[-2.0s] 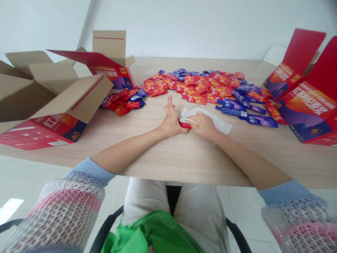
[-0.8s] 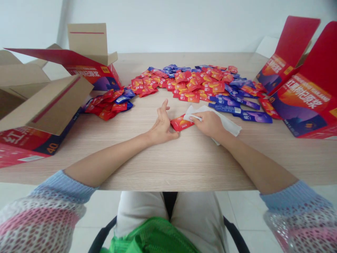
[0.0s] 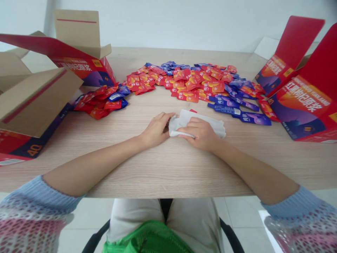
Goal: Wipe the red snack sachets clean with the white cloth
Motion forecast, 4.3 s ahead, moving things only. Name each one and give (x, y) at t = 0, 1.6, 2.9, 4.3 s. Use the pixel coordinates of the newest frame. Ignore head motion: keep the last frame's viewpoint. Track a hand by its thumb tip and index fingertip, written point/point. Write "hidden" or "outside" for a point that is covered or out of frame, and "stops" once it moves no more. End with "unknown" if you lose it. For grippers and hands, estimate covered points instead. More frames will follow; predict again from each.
white cloth: (195, 124) (208, 117) (209, 116) hidden
left hand: (172, 132)/(177, 117) (168, 140)/(176, 143) (170, 137)/(168, 142) (169, 114)/(174, 108)
right hand: (180, 138)/(176, 134) (189, 121)/(185, 112) (190, 120)/(185, 112) unknown

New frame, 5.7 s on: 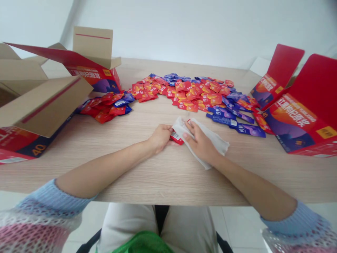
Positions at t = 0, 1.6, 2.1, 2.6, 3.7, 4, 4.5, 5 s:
red snack sachet: (179, 138) hidden (182, 137) (184, 137) (185, 137) (181, 140) (183, 139) (186, 138)
white cloth: (200, 139) (191, 136) (201, 131) (198, 147) (208, 125) (195, 139) (203, 141) (209, 130)
right hand: (186, 133)/(188, 118) (182, 145)/(171, 131) (187, 128)/(197, 126) (180, 142)/(186, 140) (207, 121)/(213, 117) (186, 136)/(187, 129) (186, 131)/(187, 126) (205, 118)/(206, 110)

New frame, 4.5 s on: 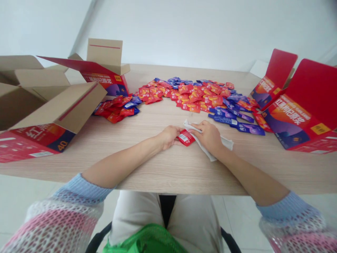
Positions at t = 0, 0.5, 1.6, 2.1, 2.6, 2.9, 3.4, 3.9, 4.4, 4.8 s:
white cloth: (205, 139) (211, 128) (211, 134) (206, 132) (201, 141) (212, 136) (210, 133) (197, 140) (208, 138) (215, 129)
right hand: (190, 130)/(190, 125) (207, 117)/(208, 111) (198, 127)/(198, 125) (200, 126)/(199, 118) (187, 141)/(183, 135) (195, 129)/(195, 125) (200, 122)/(199, 117) (184, 142)/(180, 133) (193, 130)/(192, 125) (208, 115)/(207, 111)

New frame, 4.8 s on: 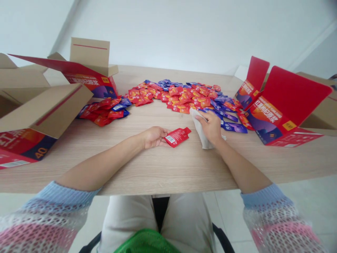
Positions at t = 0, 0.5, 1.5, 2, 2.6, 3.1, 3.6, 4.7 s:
red snack sachet: (177, 136) (172, 144) (177, 137) (169, 143) (175, 136) (176, 136) (173, 144) (174, 137)
white cloth: (203, 129) (184, 140) (202, 131) (186, 145) (198, 138) (206, 130) (187, 144) (192, 143)
right hand: (196, 117)/(196, 112) (174, 143)/(170, 137) (188, 125)/(189, 122) (173, 140)/(170, 133) (184, 131)/(185, 127) (199, 117)/(198, 113) (173, 143)/(170, 138) (182, 129)/(181, 130)

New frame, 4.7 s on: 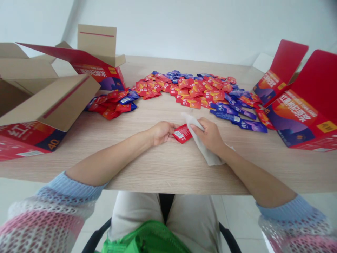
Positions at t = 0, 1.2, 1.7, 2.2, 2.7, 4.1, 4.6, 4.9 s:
red snack sachet: (183, 133) (184, 132) (183, 133) (186, 132) (181, 140) (186, 128) (185, 132) (185, 132)
white cloth: (202, 141) (204, 137) (207, 141) (216, 129) (198, 142) (196, 138) (220, 130) (217, 127)
right hand: (192, 125)/(191, 126) (200, 124)/(196, 125) (191, 135)/(185, 125) (213, 119)/(207, 111) (189, 139)/(180, 133) (185, 142)/(175, 141) (205, 125)/(197, 125) (215, 120)/(206, 113)

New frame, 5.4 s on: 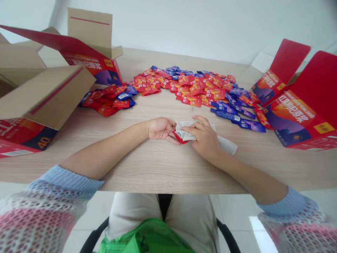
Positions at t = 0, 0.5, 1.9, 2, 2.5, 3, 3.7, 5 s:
red snack sachet: (181, 138) (187, 128) (182, 130) (183, 127) (185, 130) (184, 130) stops
white cloth: (202, 134) (205, 140) (194, 139) (193, 138) (220, 130) (185, 140) (199, 130) (208, 124)
right hand: (195, 138)/(180, 130) (199, 146)/(179, 146) (191, 144)/(174, 137) (195, 145)/(174, 143) (211, 129)/(197, 127) (187, 143)/(179, 135) (193, 131)/(186, 121) (211, 132)/(190, 132)

